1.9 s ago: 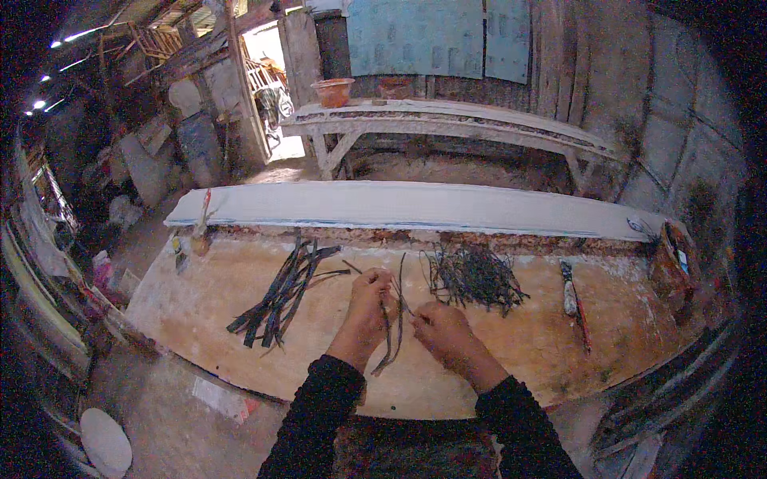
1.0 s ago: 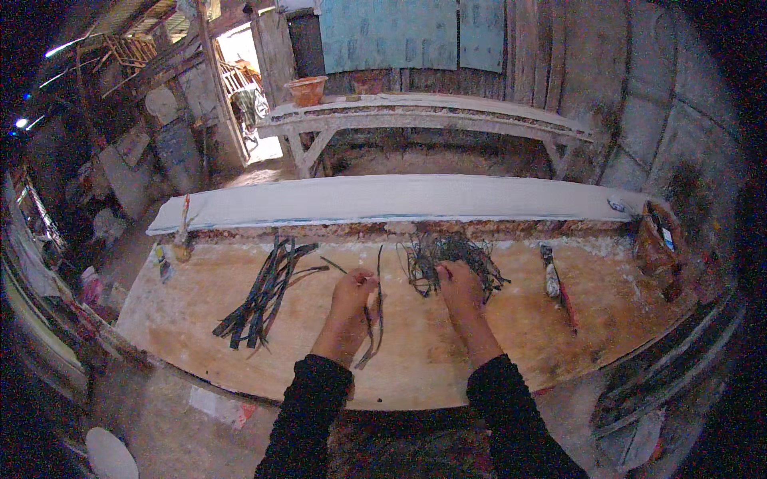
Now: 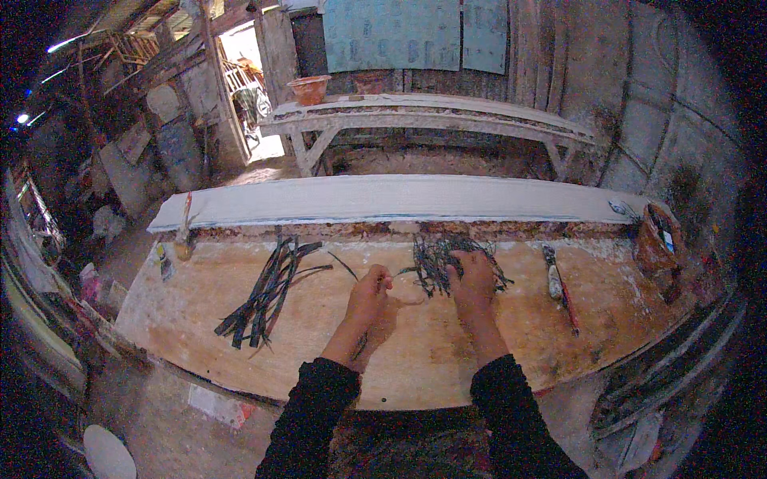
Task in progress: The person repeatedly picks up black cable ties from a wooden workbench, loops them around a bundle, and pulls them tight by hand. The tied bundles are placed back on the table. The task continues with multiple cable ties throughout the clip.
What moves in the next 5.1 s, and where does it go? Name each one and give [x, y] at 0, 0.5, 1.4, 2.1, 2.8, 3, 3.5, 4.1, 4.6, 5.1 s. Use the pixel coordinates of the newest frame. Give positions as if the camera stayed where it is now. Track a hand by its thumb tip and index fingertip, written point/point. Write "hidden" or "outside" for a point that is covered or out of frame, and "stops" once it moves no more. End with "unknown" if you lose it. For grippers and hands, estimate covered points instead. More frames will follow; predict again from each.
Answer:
black plastic strip: [388, 278] [397, 275] [435, 267] [405, 263] [417, 262] [415, 264] [389, 259] [386, 258] [375, 266] [380, 260]
left hand: [388, 282]/[386, 280] [391, 290]/[386, 281] [391, 290]/[390, 286] [402, 285]/[404, 284] [415, 290]/[415, 287] [414, 289]/[413, 287] [399, 282]/[399, 283] [398, 286]/[400, 286] [405, 282]/[404, 285] [402, 280]/[395, 282]
right hand: [450, 272]/[453, 254] [412, 283]/[419, 286] [503, 242]/[496, 234] [410, 282]/[411, 283] [411, 285]/[417, 282] [410, 285]/[416, 282] [409, 294]/[406, 286] [408, 295]/[410, 288] [412, 283]/[415, 282] [405, 288]/[401, 290]

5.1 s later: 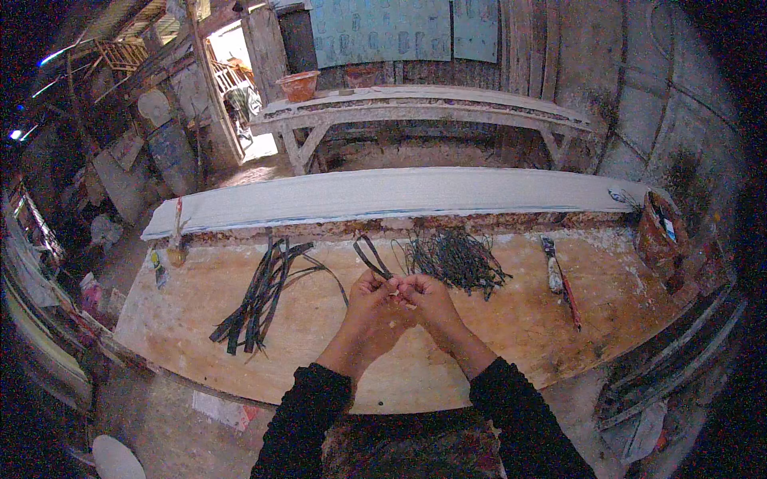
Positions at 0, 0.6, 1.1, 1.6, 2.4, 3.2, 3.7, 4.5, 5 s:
black plastic strip: [373, 259] [387, 257] [405, 259] [393, 286] [398, 281] stops
left hand: [396, 279]/[389, 281] [393, 284]/[384, 283] [391, 281]/[392, 283] [390, 285]/[386, 280] [395, 282]/[388, 267] [396, 284]/[381, 267] [397, 288]/[388, 270] [396, 283]/[395, 279] [399, 287]/[397, 279]

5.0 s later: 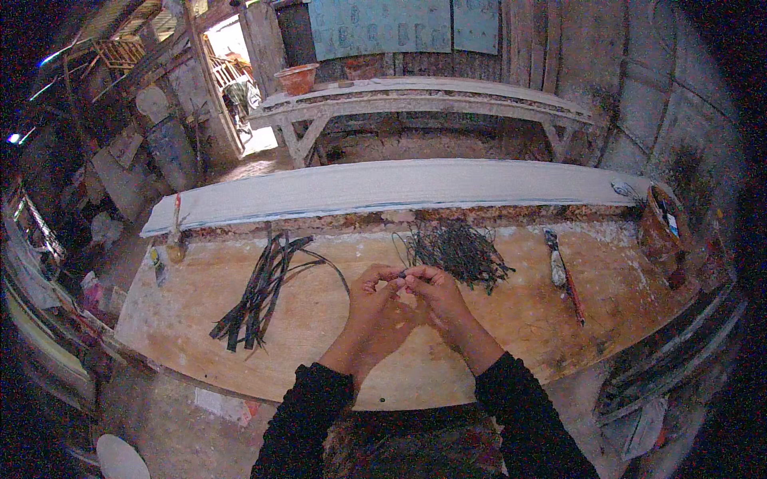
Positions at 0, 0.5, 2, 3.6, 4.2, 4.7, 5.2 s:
black plastic strip: [403, 275] [402, 276] [412, 277] [429, 291] [386, 283] [404, 278] [414, 275]
left hand: [401, 281]/[399, 273] [402, 281]/[404, 277] [401, 279]/[402, 277] [426, 321]/[422, 317] [376, 266]/[373, 268] [398, 282]/[397, 281] [399, 288]/[396, 288]
right hand: [406, 278]/[404, 276] [404, 280]/[404, 274] [423, 262]/[426, 252] [435, 264]/[433, 253] [400, 299]/[394, 293] [413, 282]/[419, 278] [433, 262]/[433, 258]

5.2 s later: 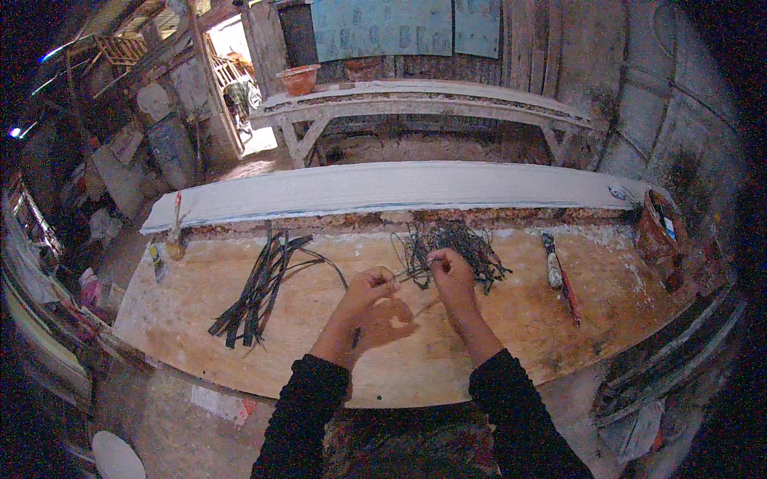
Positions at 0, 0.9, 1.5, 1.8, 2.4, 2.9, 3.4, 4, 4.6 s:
black plastic strip: [412, 274] [398, 278] [409, 275] [384, 289] [401, 277] [418, 284] [386, 282] [398, 280] [424, 287]
left hand: [397, 287]/[394, 287] [391, 281]/[387, 281] [396, 282]/[388, 285] [376, 264]/[367, 271] [397, 280]/[393, 281] [406, 301]/[405, 300] [373, 267]/[365, 269] [393, 280]/[390, 278] [419, 311]/[416, 309]
right hand: [431, 262]/[431, 258] [403, 291]/[409, 284] [424, 264]/[424, 261] [394, 298]/[390, 297] [406, 284]/[415, 281] [431, 266]/[429, 258] [395, 294]/[396, 293] [401, 291]/[407, 286] [425, 259]/[424, 256]

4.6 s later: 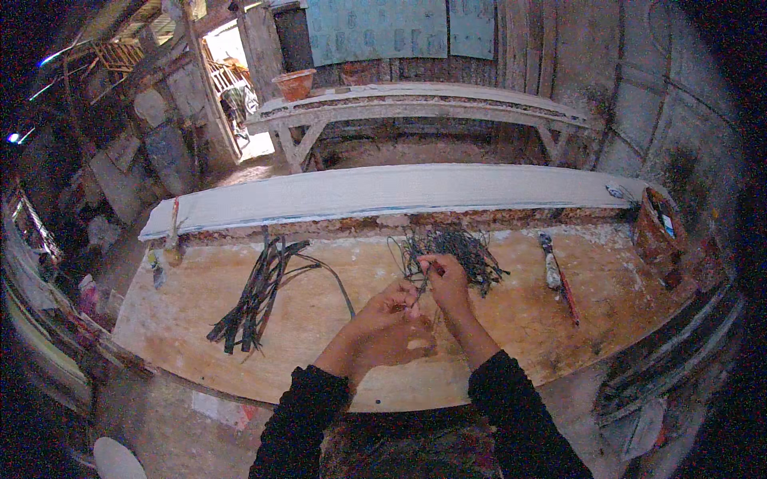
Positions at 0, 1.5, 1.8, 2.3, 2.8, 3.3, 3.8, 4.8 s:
black plastic strip: [421, 290] [387, 292] [397, 281] [423, 293] [374, 284] [371, 303] [434, 272] hidden
black plastic strip: [348, 298] [348, 298] [348, 298] [348, 298] [348, 298] [348, 298] [343, 299] [386, 271]
left hand: [416, 314]/[413, 313] [381, 274]/[370, 275] [393, 283]/[386, 286] [421, 317]/[415, 313] [347, 258]/[350, 261] [356, 270]/[354, 271] [349, 266]/[338, 257] [367, 274]/[370, 267]
right hand: [421, 262]/[421, 259] [391, 310]/[393, 307] [404, 284]/[410, 281] [418, 266]/[420, 267] [388, 304]/[394, 305] [376, 315]/[381, 313] [425, 268]/[433, 271] [412, 278]/[415, 263]

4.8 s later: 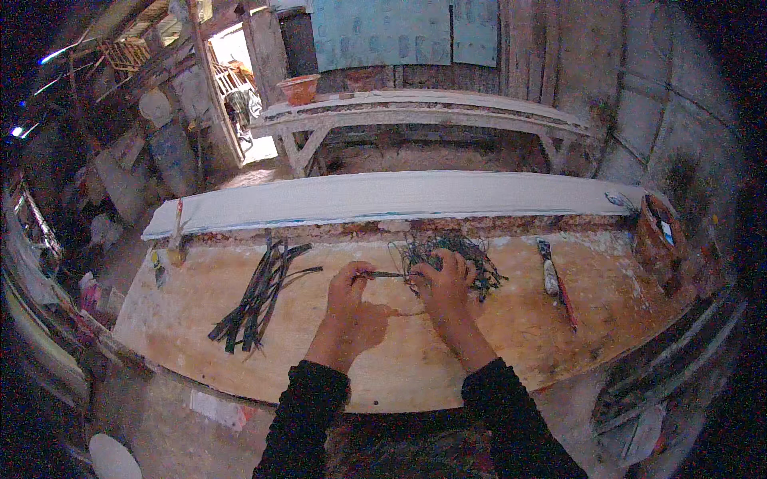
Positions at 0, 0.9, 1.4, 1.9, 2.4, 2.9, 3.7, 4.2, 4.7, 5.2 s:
black plastic strip: [387, 274] [382, 267] [413, 264] [421, 261] [386, 245] [385, 251] [376, 257] [417, 288] [425, 294] [380, 263]
left hand: [368, 278]/[371, 271] [368, 274]/[366, 270] [373, 283]/[375, 280] [373, 292]/[372, 286] [392, 284]/[394, 288] [395, 284]/[397, 286] [398, 291]/[400, 293] [419, 324]/[416, 331] [415, 333]/[415, 338] [390, 286]/[398, 291]
right hand: [413, 282]/[416, 268] [420, 270]/[421, 266] [474, 245]/[470, 242] [503, 238]/[495, 230] [405, 282]/[406, 278] [397, 291]/[400, 289] [399, 292]/[402, 287] [413, 278]/[413, 262] [425, 267]/[422, 261] [407, 289]/[408, 275]

